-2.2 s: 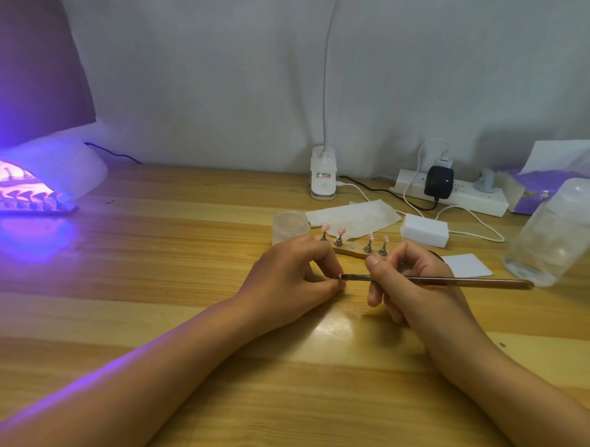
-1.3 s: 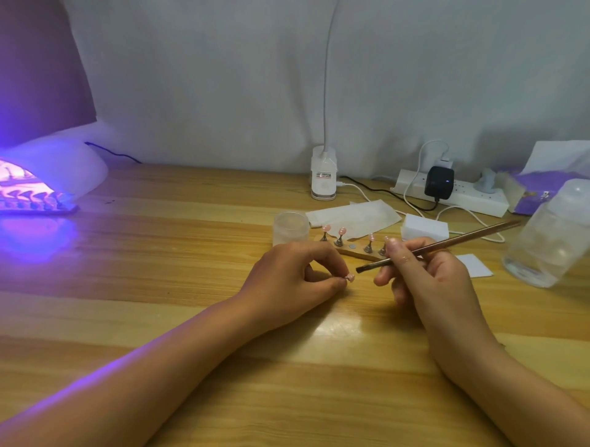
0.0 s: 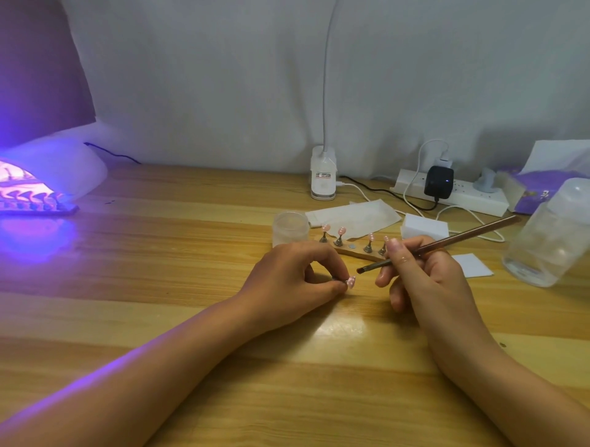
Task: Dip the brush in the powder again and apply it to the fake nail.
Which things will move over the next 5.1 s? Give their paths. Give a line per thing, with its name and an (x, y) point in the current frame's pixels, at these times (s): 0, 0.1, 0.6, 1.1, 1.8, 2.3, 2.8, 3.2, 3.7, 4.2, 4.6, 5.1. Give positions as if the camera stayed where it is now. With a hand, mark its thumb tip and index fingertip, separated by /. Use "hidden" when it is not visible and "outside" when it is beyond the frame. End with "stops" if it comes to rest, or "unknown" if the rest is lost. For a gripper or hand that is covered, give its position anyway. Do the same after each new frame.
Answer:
rose-gold nail brush: (438, 244) (429, 245) (436, 245) (433, 246) (433, 246) (438, 245) (436, 244) (429, 245) (427, 246) (445, 265) (449, 277) (444, 278)
pink fake nail on metal stand: (348, 281) (348, 281) (348, 282) (347, 281) (349, 280) (348, 279) (347, 279) (347, 280) (344, 276) (340, 260) (343, 266) (344, 269)
left hand: (349, 288)/(350, 281) (347, 287)/(349, 280) (349, 286)/(348, 280) (349, 286)/(350, 279) (349, 286)/(350, 280) (350, 284)/(351, 278) (348, 284)/(349, 280) (345, 285)/(348, 281) (345, 281)/(349, 276) (340, 270)/(344, 266) (343, 274)/(348, 272) (343, 279)/(350, 274)
right hand: (393, 238)/(382, 250) (390, 240)/(379, 254) (391, 238)/(380, 250) (387, 242)/(376, 250) (390, 240)/(377, 252) (393, 238)/(379, 249) (390, 240)/(377, 250) (383, 243)/(372, 255) (382, 244)/(372, 257) (381, 252)/(372, 244) (375, 255)/(381, 264) (369, 258)/(378, 273)

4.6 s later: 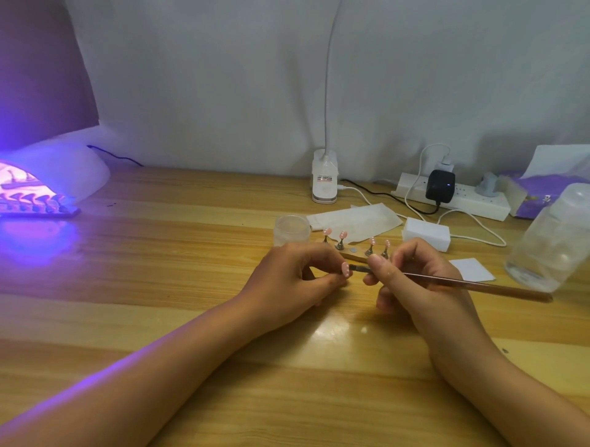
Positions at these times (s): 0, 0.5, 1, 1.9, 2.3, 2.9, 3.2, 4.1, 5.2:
rose-gold nail brush: (451, 283) (446, 283) (445, 285) (452, 282) (453, 283) (453, 284) (446, 286) (412, 315) (430, 301)
pink fake nail on metal stand: (344, 270) (345, 273) (345, 274) (347, 278) (347, 279) (344, 275) (344, 274) (352, 273) (371, 268)
wooden nail stand holder: (355, 255) (355, 255) (355, 255) (355, 255) (355, 255) (355, 255) (355, 255) (355, 255) (362, 266)
left hand: (344, 278)/(349, 276) (344, 283)/(351, 279) (344, 283)/(351, 279) (345, 286)/(351, 283) (344, 286)/(351, 283) (345, 282)/(349, 279) (343, 282)/(349, 279) (359, 288)/(343, 256) (339, 270)/(332, 254)
right hand: (376, 260)/(382, 269) (370, 262)/(379, 277) (368, 262)/(376, 274) (373, 257)/(382, 273) (373, 266)/(383, 278) (374, 257)/(381, 271) (367, 274)/(377, 284) (347, 281)/(362, 253) (366, 271)/(383, 243)

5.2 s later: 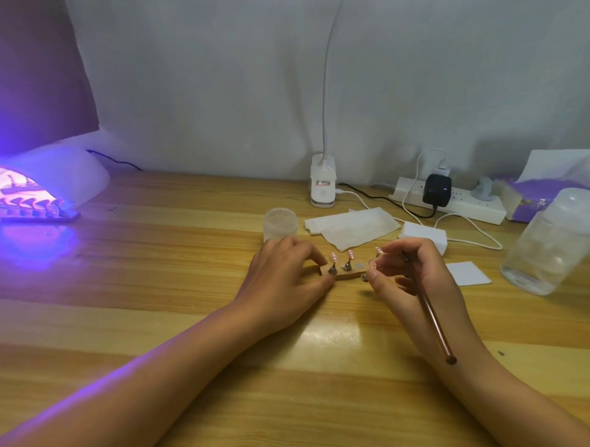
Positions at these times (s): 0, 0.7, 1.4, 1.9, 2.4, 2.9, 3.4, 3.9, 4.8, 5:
rose-gold nail brush: (427, 304) (409, 311) (408, 312) (406, 312) (407, 309) (410, 312) (407, 306) stops
pink fake nail on metal stand: (369, 272) (361, 273) (359, 275) (359, 277) (358, 274) (358, 274) (356, 275) (356, 275) (354, 271) (353, 266)
pink fake nail on metal stand: (379, 253) (377, 265) (375, 277) (375, 279) (375, 275) (374, 275) (371, 277) (372, 276) (371, 275) (366, 276)
wooden nail stand holder: (360, 270) (353, 279) (355, 281) (355, 281) (355, 279) (355, 280) (354, 281) (354, 281) (353, 280) (351, 276)
left hand: (337, 274)/(330, 257) (332, 286)/(319, 270) (334, 288)/(323, 270) (334, 289)/(324, 270) (333, 285)/(322, 266) (334, 282)/(320, 267) (333, 280)/(321, 266) (334, 278)/(322, 266) (329, 274)/(319, 262) (327, 269)/(319, 259)
right hand: (364, 274)/(380, 247) (357, 281)/(369, 249) (356, 284)/(367, 251) (356, 286)/(366, 253) (374, 279)/(381, 244) (372, 280)/(381, 246) (368, 281)/(383, 248) (369, 282)/(382, 250) (367, 280)/(380, 250) (361, 279)/(375, 248)

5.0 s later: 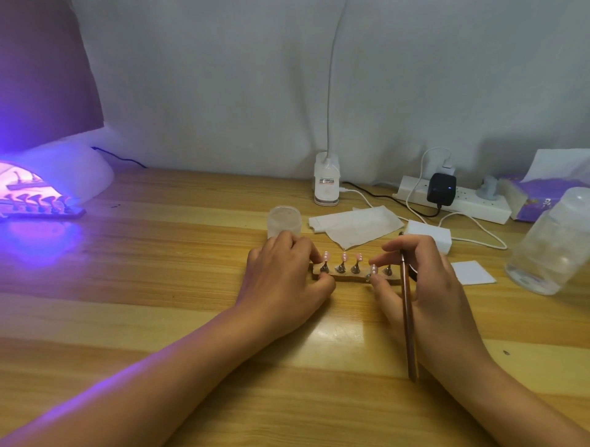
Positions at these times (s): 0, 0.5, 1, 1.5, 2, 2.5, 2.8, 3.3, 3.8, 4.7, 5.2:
rose-gold nail brush: (407, 306) (404, 314) (411, 311) (440, 297) (441, 299) (436, 305) (447, 302) (437, 308) (445, 288) (445, 293) (439, 294)
pink fake nail on metal stand: (357, 265) (350, 252) stops
pink fake nail on metal stand: (372, 274) (357, 285) (354, 278) (351, 278) (346, 279) stops
wooden nail stand holder: (355, 274) (349, 262) stops
left hand: (331, 267)/(323, 257) (325, 260)/(322, 246) (349, 288)/(352, 279) (346, 284)/(350, 281) stops
right hand: (366, 277)/(380, 246) (357, 286)/(370, 254) (353, 286)/(367, 256) (376, 260)/(373, 257) (366, 265)/(372, 275) (358, 278)/(367, 282) (366, 270)/(374, 276) (357, 284)/(367, 288) (377, 260)/(383, 268) (377, 267)/(385, 278) (372, 269)/(380, 278)

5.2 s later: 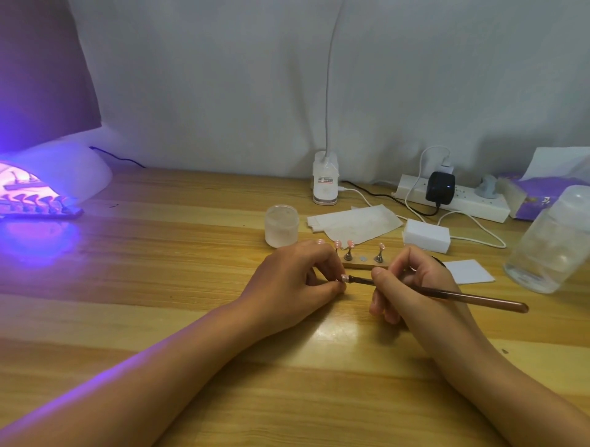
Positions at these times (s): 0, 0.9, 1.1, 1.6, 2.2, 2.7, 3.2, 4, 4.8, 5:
rose-gold nail brush: (438, 293) (432, 304) (441, 301) (436, 304) (429, 299) (440, 300) (431, 303) (434, 304) (443, 302) (432, 299)
right hand: (370, 268)/(379, 277) (358, 284)/(370, 285) (364, 282)/(375, 284) (358, 286)/(370, 285) (357, 273)/(367, 273) (364, 282)/(375, 285) (357, 277)/(368, 278) (358, 285)/(370, 282) (364, 280)/(374, 281) (360, 273)/(370, 274)

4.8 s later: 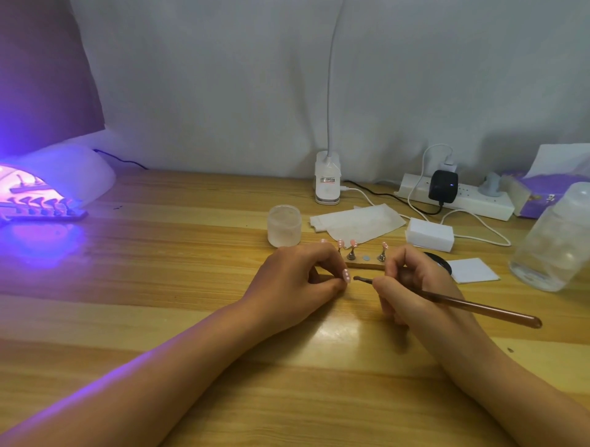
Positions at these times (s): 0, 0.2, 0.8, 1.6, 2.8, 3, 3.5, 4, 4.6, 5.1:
rose-gold nail brush: (447, 300) (436, 298) (432, 302) (438, 302) (442, 303) (448, 300) (448, 297) (420, 283) (405, 279) (391, 292)
small frosted jar: (284, 226) (284, 226) (284, 226) (284, 226) (284, 226) (284, 226) (284, 226) (284, 226) (294, 221) (334, 254)
left hand: (346, 282)/(349, 278) (346, 282)/(348, 278) (344, 283)/(348, 279) (346, 281)/(347, 276) (346, 279)/(345, 274) (344, 279)/(343, 266) (347, 279)/(339, 252) (298, 237)/(258, 198) (317, 239)/(277, 205) (344, 277)/(319, 230)
right hand: (368, 279)/(378, 280) (363, 272)/(373, 273) (360, 274)/(371, 276) (363, 285)/(373, 286) (365, 282)/(376, 282) (370, 271)/(380, 273) (377, 260)/(386, 264) (380, 253)/(373, 248) (381, 268)/(373, 239) (361, 281)/(363, 271)

